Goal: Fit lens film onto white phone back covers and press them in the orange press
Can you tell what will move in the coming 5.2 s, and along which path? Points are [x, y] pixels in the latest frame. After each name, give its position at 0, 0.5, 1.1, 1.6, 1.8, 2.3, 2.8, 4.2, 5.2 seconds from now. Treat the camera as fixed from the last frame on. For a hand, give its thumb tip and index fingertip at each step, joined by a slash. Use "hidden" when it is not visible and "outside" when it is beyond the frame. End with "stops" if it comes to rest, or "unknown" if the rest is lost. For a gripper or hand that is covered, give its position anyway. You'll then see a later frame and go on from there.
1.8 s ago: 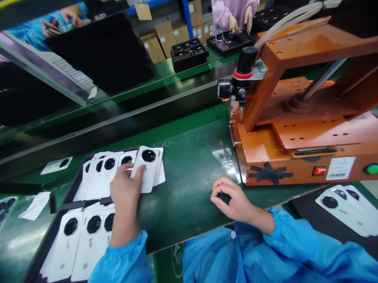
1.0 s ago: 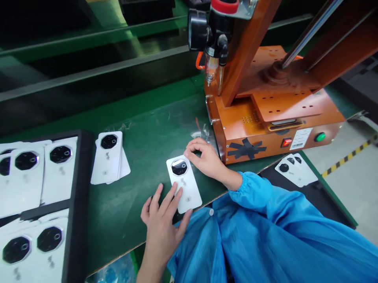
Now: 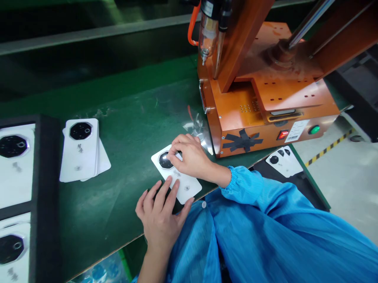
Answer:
white phone back cover: [176, 174] [177, 173] [177, 174] [178, 174] [177, 174] [177, 175] [219, 204] [295, 98] [308, 103]
right hand: [169, 155]/[172, 159] [169, 154]/[172, 158] [169, 157]/[173, 157] [170, 155]/[173, 157] [170, 154]/[173, 157] [175, 158]/[173, 150] [230, 216]/[221, 208] [291, 110]/[275, 101] [314, 154]/[313, 136]

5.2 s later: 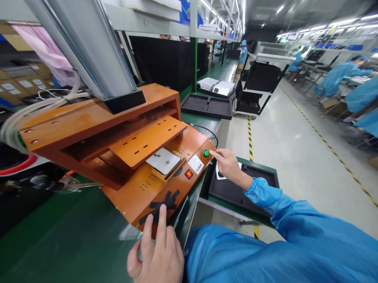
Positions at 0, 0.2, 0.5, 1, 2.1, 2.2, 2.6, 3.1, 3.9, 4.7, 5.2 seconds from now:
white phone back cover: [182, 216] [182, 217] [195, 227] [228, 171] [224, 172] stops
clear plastic film sheet: hidden hidden hidden hidden [124, 232] [116, 253] outside outside outside [95, 281] [95, 281]
clear plastic film sheet: [121, 232] [121, 232] [121, 232] [121, 232] [121, 232] [121, 232] [113, 267] [129, 239] [130, 232] stops
left hand: [175, 233]/[177, 233] [174, 232]/[174, 236] [186, 241]/[189, 234] [184, 257]/[185, 248] [157, 262]/[148, 242] [154, 280]/[143, 257] outside outside outside outside outside
right hand: [219, 159]/[208, 152] [218, 159]/[206, 153] [211, 215]/[205, 199] [232, 169]/[231, 169] [174, 253]/[165, 260] [176, 250]/[167, 256] outside outside/[124, 278] outside outside unknown

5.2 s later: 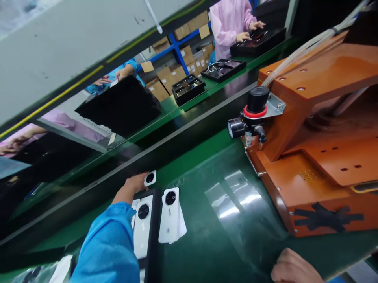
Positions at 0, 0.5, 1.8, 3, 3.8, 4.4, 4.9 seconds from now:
white phone back cover: [145, 180] [142, 176] [244, 259] [244, 259] outside outside outside
left hand: [151, 180]/[148, 175] [148, 168]/[142, 169] outside/[241, 272] outside/[243, 272] [217, 251]/[216, 232] outside/[373, 168] outside

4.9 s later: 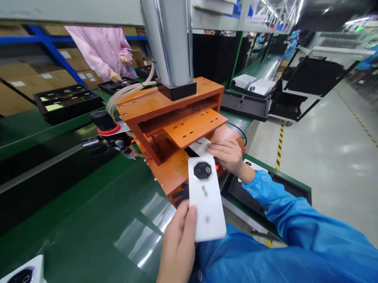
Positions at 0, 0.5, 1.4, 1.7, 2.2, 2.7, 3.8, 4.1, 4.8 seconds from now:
white phone back cover: [206, 198] [210, 201] [215, 206] [237, 198] [251, 174] [246, 178] stops
white phone back cover: [203, 147] [196, 150] [198, 154] [198, 154] hidden hidden hidden hidden hidden
clear plastic film sheet: [137, 246] [137, 246] [137, 246] [137, 246] [137, 246] [137, 246] [125, 238] [125, 237] [109, 252]
right hand: [215, 154]/[206, 152] [203, 153]/[196, 153] [239, 176]/[237, 161] [238, 199]/[234, 195] [252, 176]/[252, 171] [200, 243]/[193, 246] [132, 246]/[132, 243] [136, 245]/[142, 243] [151, 250]/[152, 254]

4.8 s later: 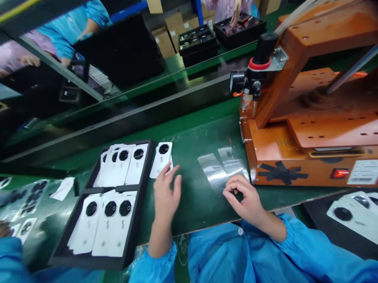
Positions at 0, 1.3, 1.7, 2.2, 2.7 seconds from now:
white phone back cover: [161, 160] [204, 197] [207, 196] stops
left hand: [180, 177]/[178, 166] [214, 223]/[196, 198] [218, 222]/[213, 204] [217, 221]/[206, 201] [217, 220]/[206, 202]

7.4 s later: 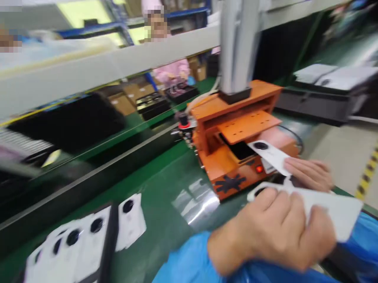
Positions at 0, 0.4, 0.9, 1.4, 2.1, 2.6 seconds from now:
white phone back cover: [310, 208] [267, 223] [257, 222] [257, 222] hidden hidden
left hand: [325, 221]/[311, 201] [257, 225]/[266, 223] [248, 219]/[253, 211] [251, 218]/[255, 219] [246, 210]/[245, 216] [246, 210]/[244, 216]

